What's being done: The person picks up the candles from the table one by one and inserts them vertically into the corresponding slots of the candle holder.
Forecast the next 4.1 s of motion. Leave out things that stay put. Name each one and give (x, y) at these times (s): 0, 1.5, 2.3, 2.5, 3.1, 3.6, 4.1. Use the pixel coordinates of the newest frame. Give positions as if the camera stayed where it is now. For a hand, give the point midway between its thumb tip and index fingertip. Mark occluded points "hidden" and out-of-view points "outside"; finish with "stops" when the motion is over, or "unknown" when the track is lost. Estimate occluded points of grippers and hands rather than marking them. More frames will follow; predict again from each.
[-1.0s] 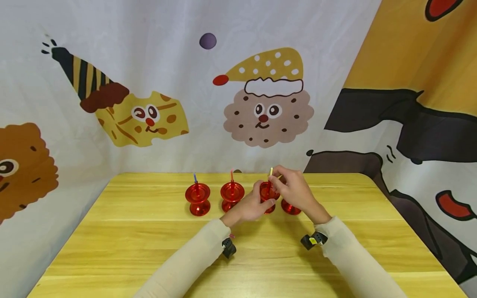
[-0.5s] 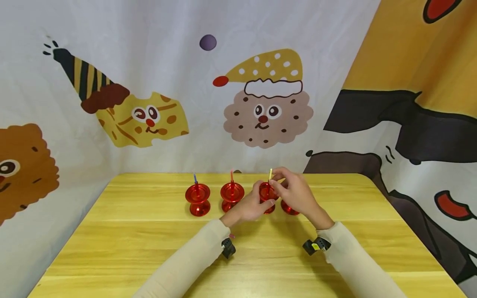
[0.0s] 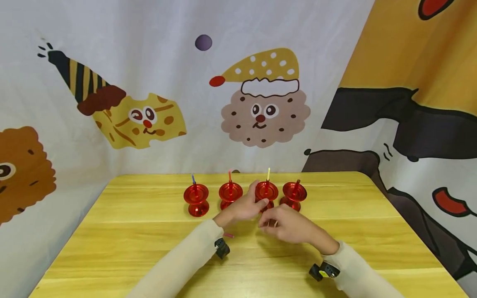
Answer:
pink candle: (229, 237) (268, 233) (305, 230) (309, 219) (313, 185) (308, 174) (304, 174)
left hand: (264, 189) (280, 213) (295, 197) (295, 196) (298, 191) (297, 189) unknown
right hand: (261, 228) (277, 236) (313, 237) (314, 227) (315, 194) (308, 178) (305, 178)

